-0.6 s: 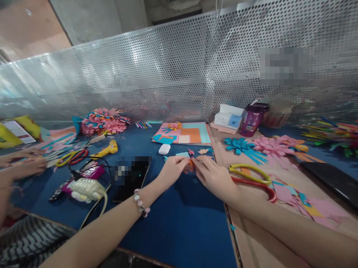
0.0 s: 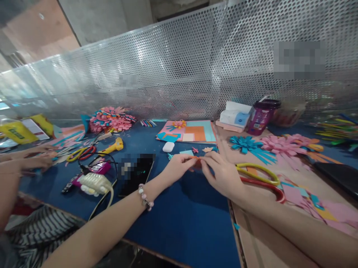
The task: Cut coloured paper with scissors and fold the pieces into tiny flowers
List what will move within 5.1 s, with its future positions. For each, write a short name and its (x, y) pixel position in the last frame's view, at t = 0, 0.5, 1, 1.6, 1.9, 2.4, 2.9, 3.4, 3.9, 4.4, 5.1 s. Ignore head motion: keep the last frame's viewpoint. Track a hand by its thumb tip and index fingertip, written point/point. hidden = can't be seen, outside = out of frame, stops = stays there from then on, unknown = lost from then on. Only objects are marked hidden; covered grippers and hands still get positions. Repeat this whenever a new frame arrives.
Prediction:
small folded orange paper piece: (197, 162) (204, 170) (203, 178) (187, 177) (173, 174) (172, 174) hidden hidden hidden hidden hidden
light blue paper square: (186, 153) (186, 153) (186, 153) (186, 153) (185, 155) (184, 160) (211, 164) (209, 155) (208, 161) (209, 160) (212, 164)
left hand: (199, 159)/(203, 162) (204, 166)/(206, 174) (205, 177)/(206, 183) (188, 178)/(187, 184) (173, 175)/(166, 180) (182, 156)/(173, 166) (204, 154)/(201, 157) (199, 153)/(199, 146) (205, 158)/(206, 151) (212, 166)/(209, 156) (212, 166)/(209, 159)
right hand: (204, 163)/(199, 161) (203, 161)/(208, 171) (201, 167)/(208, 179) (199, 158)/(197, 158) (181, 164)/(184, 148) (187, 165)/(182, 152) (220, 154)/(211, 152) (216, 170)/(210, 160) (215, 171)/(216, 172) (215, 169)/(213, 162) (216, 168)/(214, 164)

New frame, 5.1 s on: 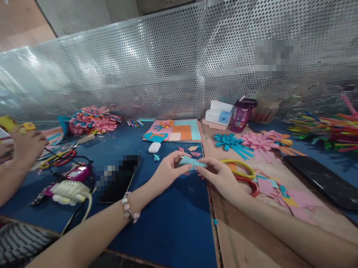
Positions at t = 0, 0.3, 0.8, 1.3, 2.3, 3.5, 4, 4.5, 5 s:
left hand: (192, 166)/(191, 159) (192, 166)/(191, 165) (192, 166)/(193, 163) (192, 166)/(193, 166) (193, 165)/(192, 166) (191, 163)/(190, 164) (192, 166)/(192, 168) (193, 165)/(192, 166) (192, 164)/(192, 164)
right hand: (197, 167)/(196, 163) (197, 166)/(196, 164) (196, 167)/(196, 167) (197, 166)/(197, 168) (197, 166)/(197, 168) (198, 163)/(196, 171) (191, 171)/(193, 180) (188, 177)/(192, 184) (188, 177)/(190, 184)

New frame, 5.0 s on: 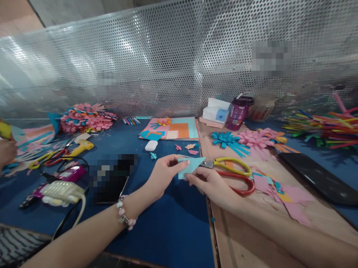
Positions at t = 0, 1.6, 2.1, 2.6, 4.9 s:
light blue paper square: (189, 166) (186, 157) (184, 157) (183, 157) (145, 137)
left hand: (190, 162)/(189, 162) (182, 154)/(182, 158) (183, 156)/(182, 157) (186, 159)/(185, 155) (146, 137)/(145, 136)

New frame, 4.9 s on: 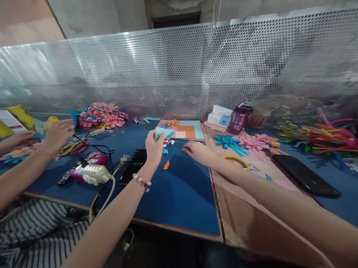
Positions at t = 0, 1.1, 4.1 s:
light blue paper square: (163, 133) (165, 133) (174, 140)
large scissors with yellow and red handles: (230, 162) (230, 162) (221, 163)
left hand: (164, 133)/(163, 133) (165, 135)/(165, 136) (177, 140)/(176, 140)
right hand: (187, 150)/(187, 150) (173, 139)/(174, 137) (225, 168)/(221, 165)

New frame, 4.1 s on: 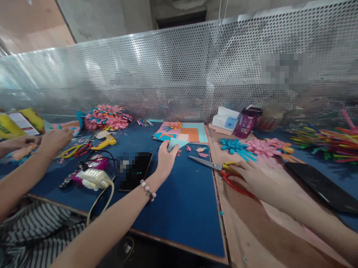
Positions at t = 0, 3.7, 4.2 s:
light blue paper square: (176, 144) (186, 149) (185, 147)
large scissors with yellow and red handles: (227, 170) (244, 187) (239, 194)
left hand: (179, 145)/(178, 145) (196, 154)/(190, 151) (194, 153)/(188, 149)
right hand: (231, 176)/(227, 173) (245, 189)/(238, 185) (246, 201)/(240, 196)

